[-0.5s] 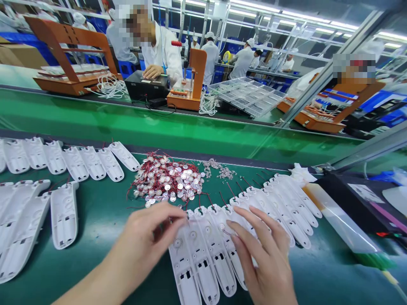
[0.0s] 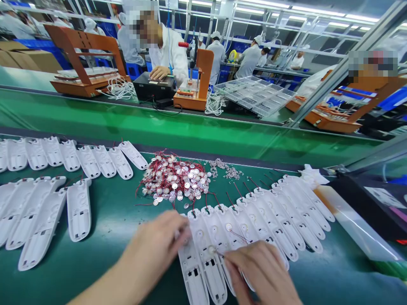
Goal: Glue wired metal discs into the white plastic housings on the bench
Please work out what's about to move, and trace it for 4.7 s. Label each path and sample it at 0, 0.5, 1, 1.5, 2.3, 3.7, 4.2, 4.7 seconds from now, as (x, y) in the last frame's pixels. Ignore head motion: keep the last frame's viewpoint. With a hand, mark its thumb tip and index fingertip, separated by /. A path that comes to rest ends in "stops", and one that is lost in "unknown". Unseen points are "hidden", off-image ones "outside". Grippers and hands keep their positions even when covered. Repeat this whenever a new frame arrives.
wired metal disc: (212, 250) (254, 228) (252, 229) (245, 226) stops
wired metal disc: hidden hidden (149, 187) (158, 181) (205, 256) (214, 228) stops
wired metal disc: hidden hidden hidden hidden hidden (164, 205) (193, 246) (196, 241)
left hand: (181, 225)/(184, 226) (155, 198)/(157, 202) (143, 190)/(145, 184) (147, 188)/(158, 181) (190, 243)/(193, 249) (156, 206)/(166, 206) (189, 246)/(192, 247) (156, 200)/(159, 200)
right hand: (237, 254)/(227, 256) (272, 234)/(266, 237) (263, 230)/(257, 233) (261, 229)/(248, 228) (229, 262)/(217, 267) (224, 231)/(215, 233) (199, 258)/(198, 242) unknown

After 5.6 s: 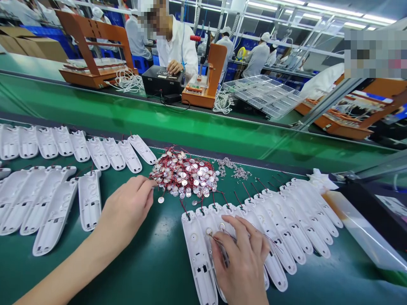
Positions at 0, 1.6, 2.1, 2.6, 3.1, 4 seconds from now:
wired metal disc: (155, 184) (196, 244) (193, 238) stops
wired metal disc: hidden hidden (156, 191) (173, 219) (234, 268) (264, 217)
left hand: (149, 189)/(154, 186) (158, 195)/(157, 197) (154, 194)/(156, 195) (167, 221)/(174, 223) (223, 259)/(230, 263) (202, 228)/(206, 223)
right hand: (221, 235)/(215, 236) (211, 246)/(207, 251) (202, 243)/(197, 246) (204, 263)/(196, 241) (261, 264)/(248, 271) (277, 220)/(270, 223)

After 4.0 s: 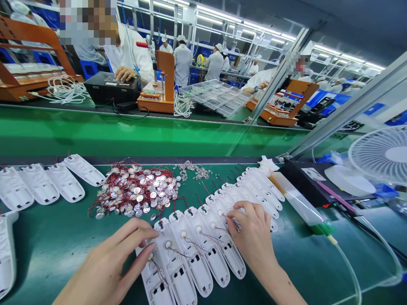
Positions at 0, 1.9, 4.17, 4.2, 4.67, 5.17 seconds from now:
wired metal disc: hidden hidden (186, 188) (188, 188) (212, 205) (221, 205)
right hand: (233, 213)/(228, 217) (276, 234)/(264, 225) unknown

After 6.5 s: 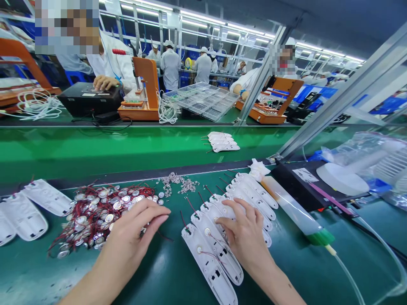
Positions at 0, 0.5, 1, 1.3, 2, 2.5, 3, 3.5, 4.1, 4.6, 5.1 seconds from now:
wired metal disc: (169, 212) (199, 260) (236, 215) (226, 211) stops
wired metal disc: hidden hidden hidden hidden (157, 219) (175, 265) (181, 273) (241, 210) stops
wired metal disc: hidden hidden hidden hidden hidden hidden hidden hidden (147, 207) (149, 209) (204, 240)
left hand: (165, 217)/(172, 215) (200, 257)/(196, 260) (152, 222)/(158, 230) (138, 230)/(157, 226) (148, 226)/(155, 231) (168, 285)/(177, 264) (177, 283)/(183, 271) (137, 213)/(142, 215) (143, 218)/(148, 211) (145, 219)/(150, 211) (201, 236)/(201, 239)
right hand: (229, 219)/(218, 222) (210, 263)/(201, 265) (248, 216)/(245, 217) (235, 207)/(231, 214) (234, 207)/(225, 213) (191, 267)/(180, 254) (203, 260)/(197, 269) (257, 205)/(252, 210) (252, 205)/(249, 212) (263, 218)/(238, 209) (205, 264)/(214, 221)

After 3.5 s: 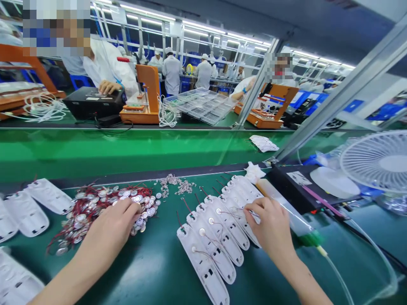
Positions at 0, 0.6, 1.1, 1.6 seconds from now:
wired metal disc: hidden (144, 205) (145, 207) (196, 237)
left hand: (135, 212)/(139, 215) (139, 215)/(145, 209) (141, 216)/(146, 209) (193, 233)/(194, 235)
right hand: (249, 205)/(246, 211) (245, 205)/(243, 212) (256, 218)/(232, 210) (196, 259)/(206, 218)

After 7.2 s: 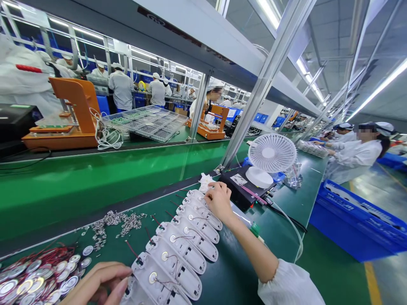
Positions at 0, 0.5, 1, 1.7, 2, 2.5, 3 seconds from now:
wired metal disc: hidden hidden outside outside outside outside (128, 303)
wired metal disc: (153, 277) (153, 277) (153, 277) (153, 277) (153, 277) (154, 281) (137, 264)
wired metal disc: (165, 255) (165, 255) (165, 255) (165, 255) (165, 255) (164, 258) (147, 241)
wired metal disc: (173, 238) (173, 238) (173, 238) (173, 238) (173, 238) (172, 240) (154, 224)
wired metal disc: (186, 229) (186, 229) (186, 229) (186, 229) (186, 229) (187, 230) (183, 216)
bunch of white plastic housings: (170, 271) (170, 271) (170, 271) (170, 271) (170, 271) (172, 276) (158, 262)
bunch of white plastic housings: (201, 220) (201, 220) (201, 220) (201, 220) (201, 220) (201, 221) (195, 209)
right hand: (206, 196)/(207, 198) (205, 195)/(206, 196) (205, 198)/(200, 203) (185, 218)/(191, 208) (185, 219)/(191, 207) (184, 219)/(189, 212) (180, 206)/(183, 197)

